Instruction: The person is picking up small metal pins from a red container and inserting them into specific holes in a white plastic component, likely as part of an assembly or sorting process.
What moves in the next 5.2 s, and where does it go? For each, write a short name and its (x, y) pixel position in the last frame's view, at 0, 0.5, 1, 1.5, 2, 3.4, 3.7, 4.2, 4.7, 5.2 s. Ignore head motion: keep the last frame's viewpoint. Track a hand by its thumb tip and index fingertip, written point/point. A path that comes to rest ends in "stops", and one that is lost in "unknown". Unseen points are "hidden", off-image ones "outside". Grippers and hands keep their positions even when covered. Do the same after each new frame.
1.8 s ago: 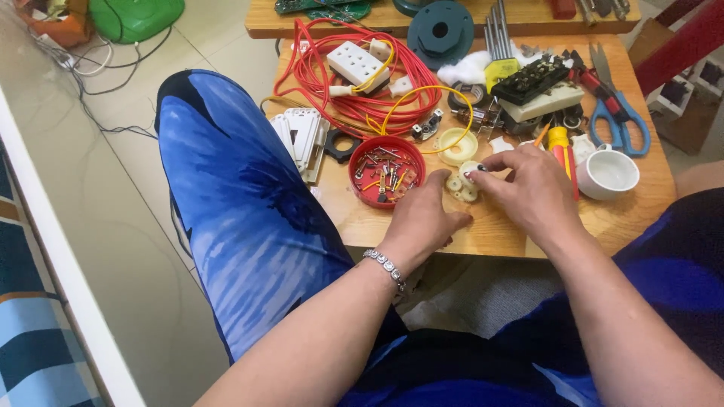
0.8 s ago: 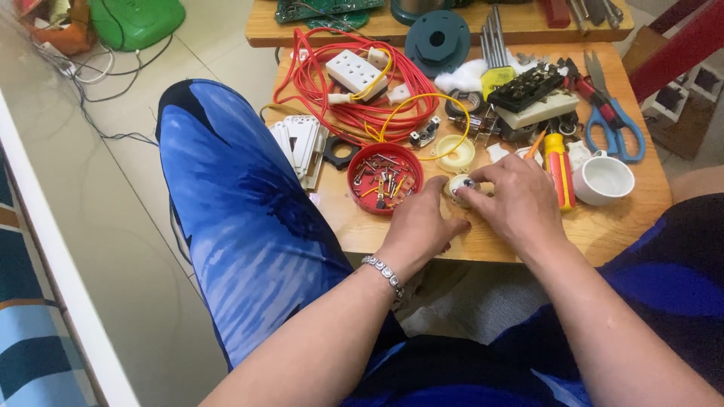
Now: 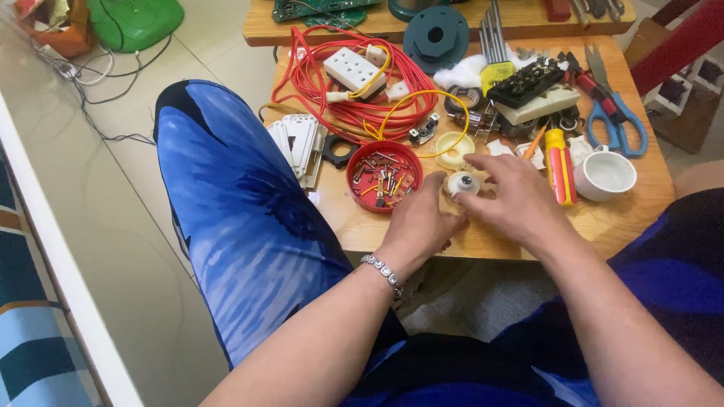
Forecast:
large white plastic gear disc: (462, 185) (462, 188) (460, 190) (459, 194) (461, 194) (479, 180) stops
left hand: (468, 219)/(442, 179) (469, 207)/(449, 182) (464, 209)/(452, 188) (463, 212)/(455, 191) (462, 211)/(452, 189) (469, 220)/(445, 184) (469, 220)/(448, 193) (466, 228)/(446, 197) (466, 229)/(454, 198) (463, 233)/(453, 197)
right hand: (460, 195)/(468, 161) (454, 170)/(480, 173) (460, 177)/(471, 182) (456, 177)/(458, 203) (456, 180)/(466, 187) (503, 177)/(501, 171) (493, 178)/(491, 171) (481, 205)/(484, 202) (477, 204)/(478, 207) (474, 209)/(475, 204)

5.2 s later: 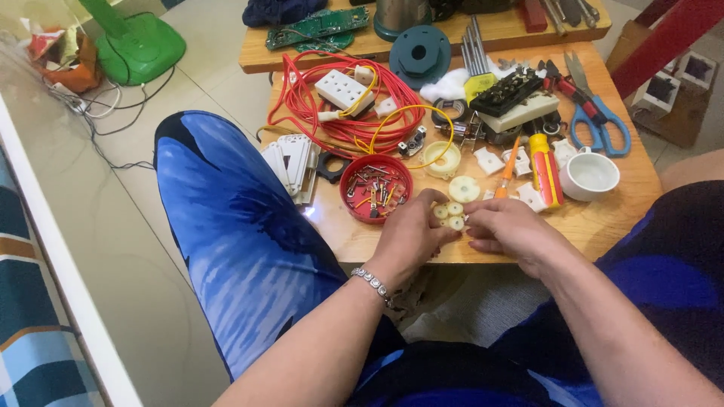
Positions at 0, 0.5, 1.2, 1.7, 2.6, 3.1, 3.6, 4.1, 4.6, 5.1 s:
large white plastic gear disc: (464, 190) (464, 190) (464, 190) (464, 190) (464, 190) (464, 190) (462, 196) (467, 204) stops
small cream plastic gear: (455, 209) (455, 209) (453, 210) (455, 210) (472, 200) (484, 185) (474, 171) (474, 181) (471, 184) (465, 180)
left hand: (455, 242)/(444, 208) (456, 239)/(441, 207) (455, 239)/(439, 206) (456, 239)/(441, 210) (453, 225)/(442, 216) (458, 203)/(439, 177) (474, 212)/(452, 180) (470, 218)/(461, 190) (470, 215)/(460, 202) (457, 194)/(458, 180)
right hand: (465, 218)/(466, 213) (464, 219)/(465, 214) (464, 213)/(470, 213) (466, 209)/(470, 210) (482, 200)/(482, 197) (492, 185)/(490, 176) (485, 169)/(481, 164) (487, 180)/(483, 172) (484, 182)/(478, 173) (478, 179)/(473, 170)

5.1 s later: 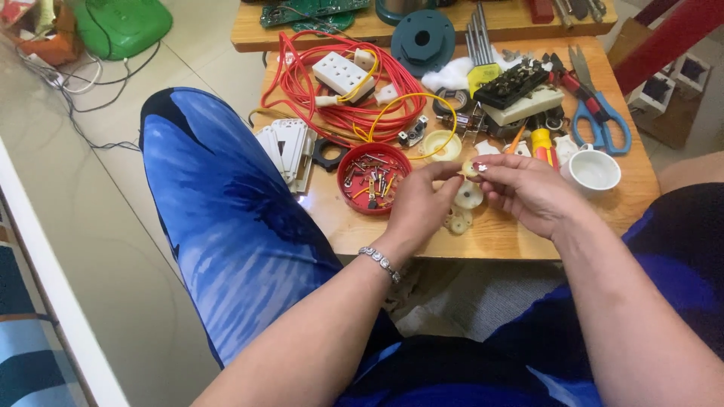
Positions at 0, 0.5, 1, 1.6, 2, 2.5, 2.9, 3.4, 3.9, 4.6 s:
large white plastic gear disc: (468, 196) (468, 196) (468, 196) (468, 192) (464, 184) (447, 191) (445, 195) (448, 196) (453, 184) (451, 187)
small cream plastic gear: (471, 168) (467, 168) (465, 173) (483, 173) (486, 165) (465, 183) (463, 189) hidden hidden hidden
left hand: (461, 183)/(462, 170) (459, 181)/(460, 171) (460, 186)/(460, 175) (471, 202)/(458, 181) (471, 190)/(464, 180) (449, 198)/(441, 187) (448, 199)/(440, 192) (448, 198)/(442, 192) (456, 191)/(440, 181) (454, 192)/(441, 179)
right hand: (481, 169)/(477, 160) (480, 168)/(474, 161) (476, 172)/(467, 164) (489, 175)/(487, 168) (492, 167)/(489, 159) (477, 192)/(470, 176) (476, 188)/(469, 183) (467, 185)/(467, 184) (474, 169)/(475, 168) (458, 175)/(459, 172)

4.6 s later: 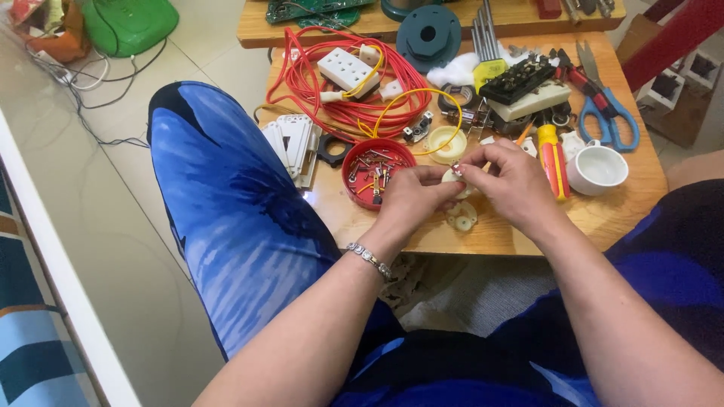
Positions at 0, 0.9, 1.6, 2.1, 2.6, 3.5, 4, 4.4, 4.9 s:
small cream plastic gear: (455, 207) (455, 207) (453, 206) (455, 204) (461, 195) (475, 164) (475, 157) stops
left hand: (458, 189)/(445, 176) (452, 178)/(439, 163) (452, 183)/(444, 153) (447, 191)/(443, 162) (440, 190)/(450, 161) (442, 190)/(447, 169) (439, 204)/(437, 158) (447, 206)/(439, 161) (447, 209)/(439, 170)
right hand: (462, 172)/(464, 169) (481, 183)/(476, 172) (458, 211)/(458, 198) (459, 208)/(461, 196) (467, 200)/(471, 186) (480, 166)/(485, 152) (480, 187)/(478, 185) (479, 185)/(480, 185) (485, 167)/(485, 160)

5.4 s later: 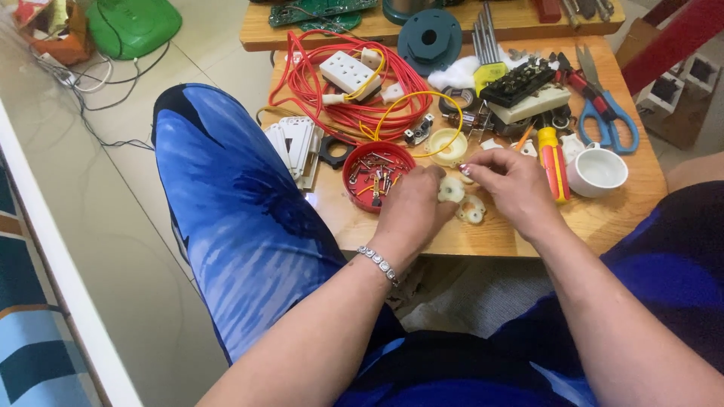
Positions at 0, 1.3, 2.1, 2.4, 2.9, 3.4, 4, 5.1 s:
small cream plastic gear: (475, 216) (475, 216) (475, 216) (475, 216) (476, 214) (470, 207) (480, 165) (465, 162)
left hand: (451, 210)/(441, 177) (461, 206)/(441, 186) (466, 209)/(433, 181) (456, 207)/(445, 172) (448, 197)/(437, 163) (450, 195)/(439, 164) (451, 198)/(440, 169) (454, 164)/(450, 164)
right hand: (469, 173)/(467, 165) (456, 181)/(457, 176) (475, 180)/(476, 181) (479, 182)/(472, 177) (476, 198)/(478, 192) (476, 217)/(478, 202) (479, 184)/(484, 161) (469, 184)/(462, 152)

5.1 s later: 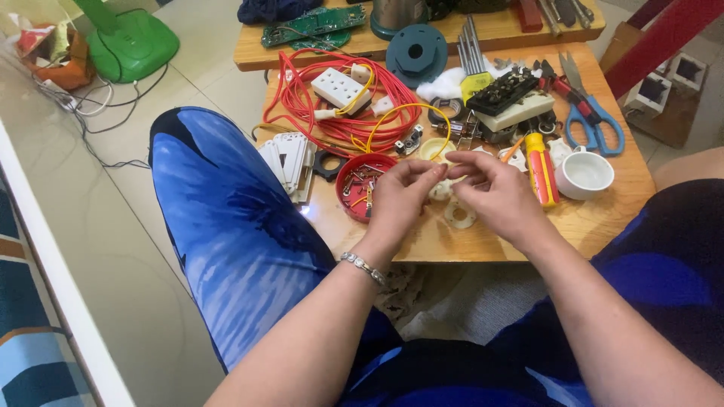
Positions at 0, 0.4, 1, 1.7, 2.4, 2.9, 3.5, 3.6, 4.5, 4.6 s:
left hand: (440, 172)/(437, 172) (440, 156)/(435, 160) (442, 159)/(440, 166) (444, 158)/(446, 164) (459, 191)/(452, 174) (455, 196)/(446, 157) (445, 205)/(425, 172) (447, 205)/(427, 166) (450, 216)/(430, 187) (453, 216)/(431, 187)
right hand: (456, 190)/(448, 160) (457, 174)/(448, 163) (452, 174)/(448, 164) (450, 176)/(447, 173) (475, 182)/(473, 179) (476, 185)/(474, 180) (469, 190)/(467, 187) (465, 195)/(463, 192) (461, 200)/(461, 202) (460, 202)/(462, 203)

